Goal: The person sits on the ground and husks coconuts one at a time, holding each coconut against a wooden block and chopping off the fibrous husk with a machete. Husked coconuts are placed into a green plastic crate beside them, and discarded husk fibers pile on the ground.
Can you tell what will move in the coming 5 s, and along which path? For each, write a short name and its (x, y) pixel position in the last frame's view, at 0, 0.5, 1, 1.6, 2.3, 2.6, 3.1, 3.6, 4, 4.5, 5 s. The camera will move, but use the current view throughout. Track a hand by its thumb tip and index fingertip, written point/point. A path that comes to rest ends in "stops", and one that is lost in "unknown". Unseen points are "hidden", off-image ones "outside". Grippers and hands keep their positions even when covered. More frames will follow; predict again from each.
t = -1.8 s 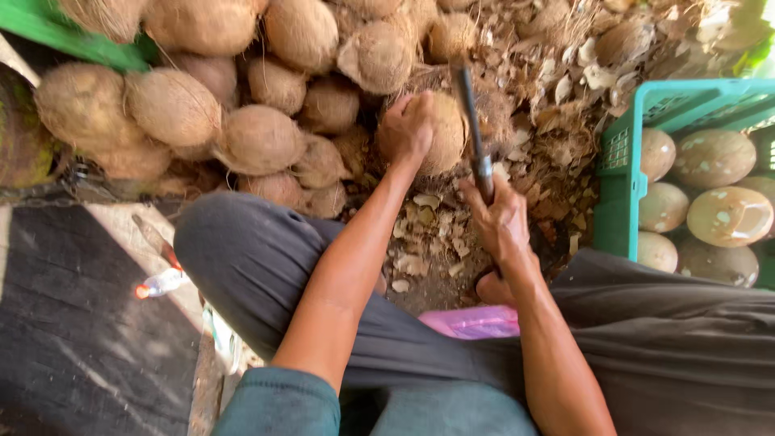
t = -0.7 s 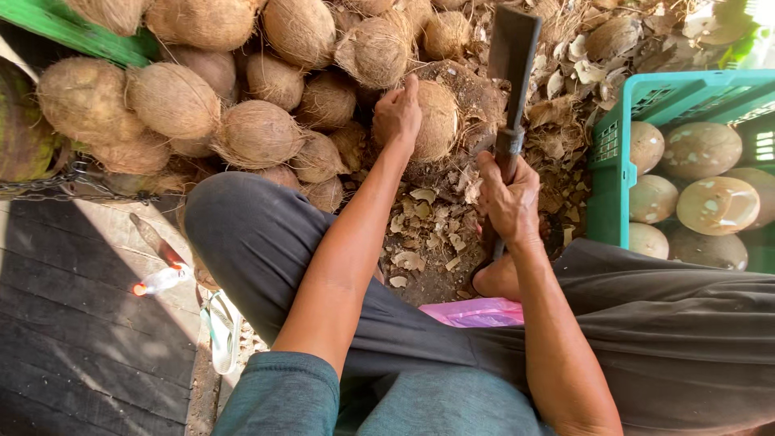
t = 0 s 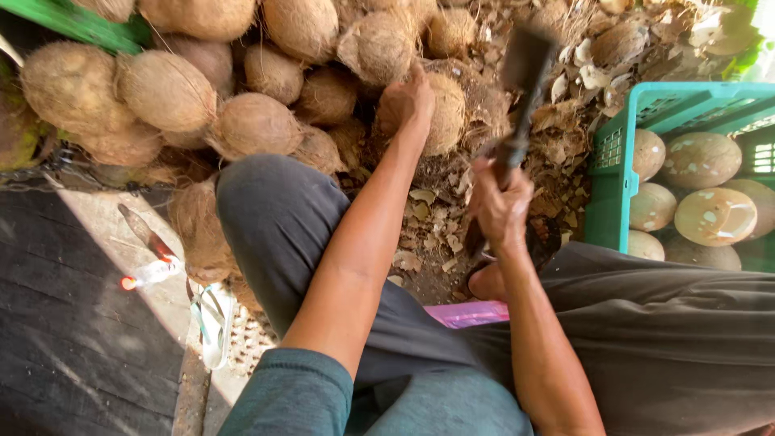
brown partly shelled coconut: (426, 114) (426, 113) (425, 114) (426, 113) (427, 115) (425, 115) (427, 116) (427, 118) (428, 121) (420, 135) (422, 129)
machete with wooden handle: (515, 143) (531, 145) (482, 153) (537, 128) (514, 135) (496, 144) (537, 130) (490, 150) (479, 154) (488, 147) (508, 147)
left hand: (416, 65)/(417, 99) (413, 66)/(414, 98) (415, 69)/(415, 96) (417, 67)/(417, 101) (420, 75)/(417, 101) (423, 74)/(421, 99) (423, 74)/(420, 95) (428, 73)/(424, 93) (433, 74)/(422, 86) (415, 98)/(415, 101) (414, 91)/(420, 108)
right hand: (478, 168)/(476, 177) (481, 157)/(480, 166) (467, 168)/(471, 181) (484, 151)/(489, 175) (472, 161)/(479, 179) (473, 164)/(477, 178) (482, 154)/(483, 168) (471, 166)/(474, 174) (464, 169)/(472, 187) (472, 171)/(479, 177) (473, 173)/(473, 183)

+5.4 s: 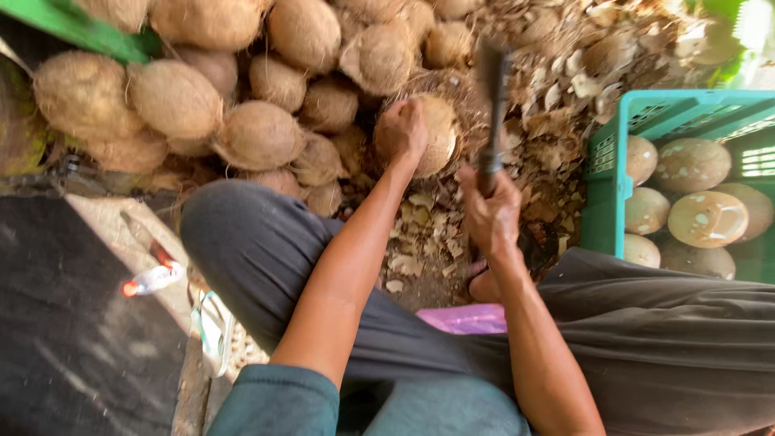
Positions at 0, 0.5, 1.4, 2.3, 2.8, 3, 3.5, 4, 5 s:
machete with wooden handle: (490, 155) (492, 150) (488, 155) (469, 163) (482, 149) (466, 159) (498, 151) (460, 166) (470, 161)
left hand: (414, 99)/(416, 110) (409, 109)/(415, 129) (425, 111)/(401, 113) (410, 90)/(415, 110) (409, 90)/(412, 112) (412, 90)/(415, 109) (411, 100)/(412, 108) (410, 101)/(409, 107) (414, 99)/(405, 103)
right hand: (462, 178)/(469, 197) (462, 169)/(469, 188) (468, 174)/(475, 190) (459, 180)/(463, 194) (456, 170)/(468, 193) (456, 172)/(466, 189) (462, 171)/(469, 187) (447, 182)/(454, 198) (455, 182)/(459, 191)

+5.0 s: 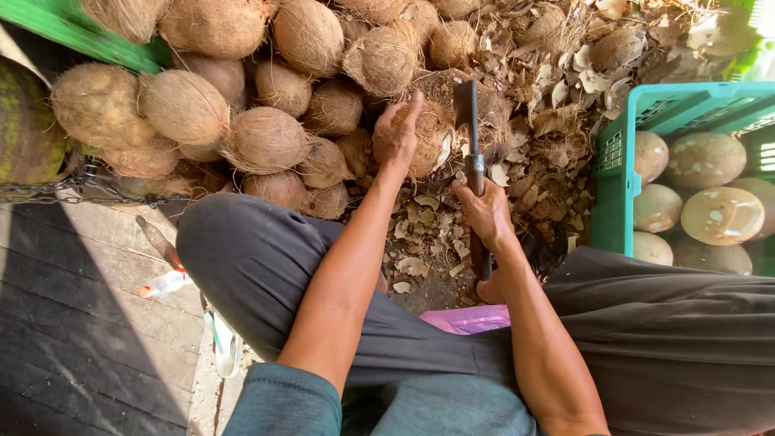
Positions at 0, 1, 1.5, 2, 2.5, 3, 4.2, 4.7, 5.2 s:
machete with wooden handle: (476, 162) (499, 144) (470, 166) (503, 148) (517, 145) (468, 164) (523, 155) (465, 164) (481, 158)
right hand: (460, 184)/(465, 193) (463, 168)/(470, 187) (455, 182)/(466, 197) (474, 172)/(480, 185) (464, 166)/(472, 183) (455, 177)/(464, 192) (480, 167)/(479, 182) (457, 178)/(467, 194) (461, 177)/(465, 187)

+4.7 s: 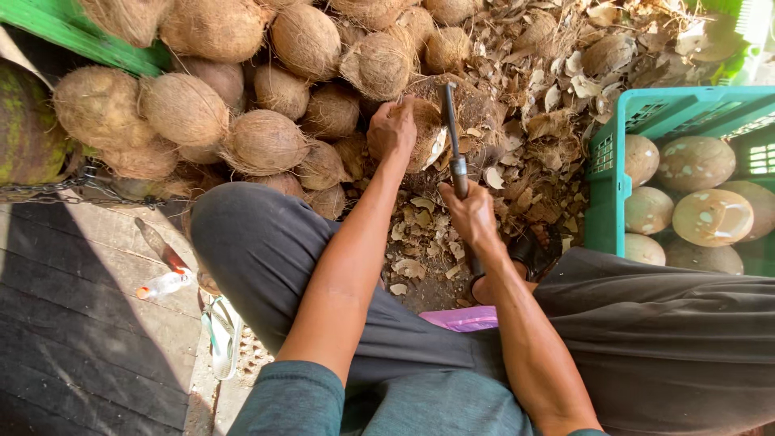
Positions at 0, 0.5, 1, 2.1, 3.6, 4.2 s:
machete with wooden handle: (459, 166) (475, 160) (474, 172) (482, 154) (475, 164) (471, 156)
left hand: (409, 94)/(407, 113) (407, 99)/(396, 105) (419, 112)/(408, 108) (421, 102)/(411, 117) (409, 100)/(408, 120) (413, 99)/(400, 121)
right hand: (452, 179)/(461, 195) (456, 179)/(460, 188) (451, 201)/(458, 209) (465, 175)/(474, 190) (445, 177)/(455, 197) (452, 177)/(463, 193)

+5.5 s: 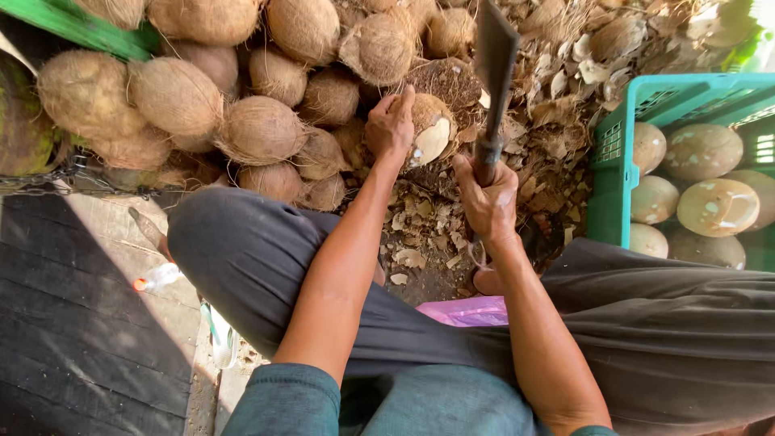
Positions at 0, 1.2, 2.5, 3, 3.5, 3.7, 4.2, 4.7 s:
machete with wooden handle: (488, 145) (473, 158) (478, 153) (504, 140) (490, 158) (489, 151) (460, 160) (465, 162)
left hand: (408, 88)/(408, 107) (411, 91)/(402, 104) (414, 88)/(403, 102) (415, 88)/(406, 101) (414, 86)/(404, 98) (412, 92)/(403, 101) (426, 97)/(402, 96) (414, 86)/(403, 97)
right hand: (457, 165)/(466, 189) (451, 184)/(456, 194) (458, 181)/(468, 193) (463, 170)/(471, 186) (456, 171)/(464, 191) (458, 173)/(468, 186) (444, 180)/(460, 197) (449, 179)/(467, 198)

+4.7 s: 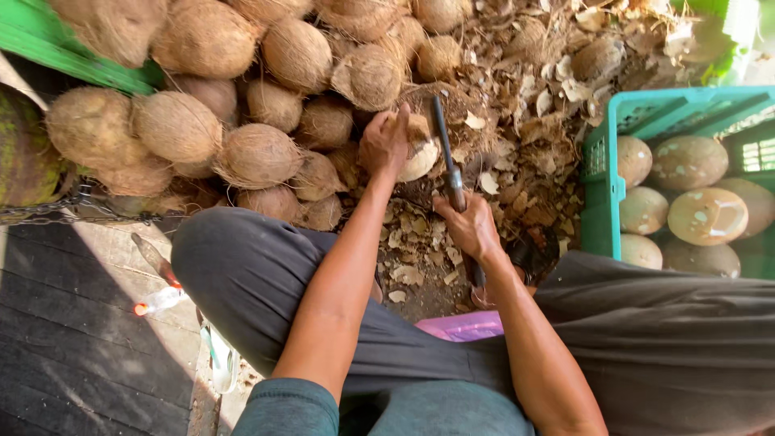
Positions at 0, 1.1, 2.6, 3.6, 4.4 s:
machete with wooden handle: (454, 178) (455, 178) (454, 180) (492, 153) (477, 153)
right hand: (440, 195)/(458, 212) (441, 195)/(452, 210) (436, 203)/(448, 214) (459, 177)/(469, 192) (450, 175)/(464, 196)

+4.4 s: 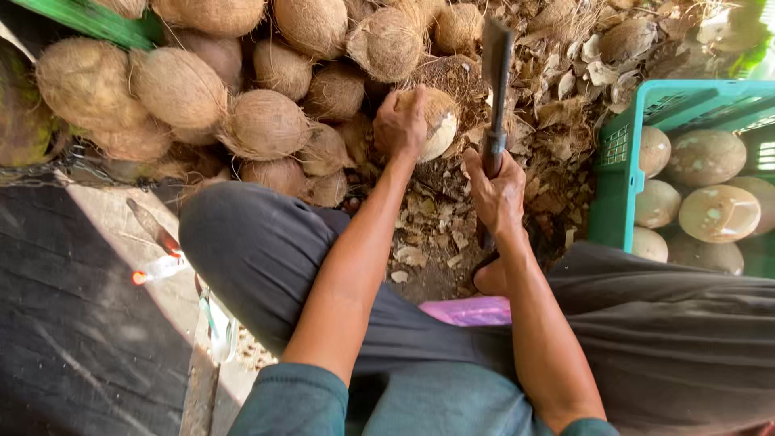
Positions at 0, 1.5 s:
left hand: (419, 83)/(413, 97) (411, 92)/(393, 102)

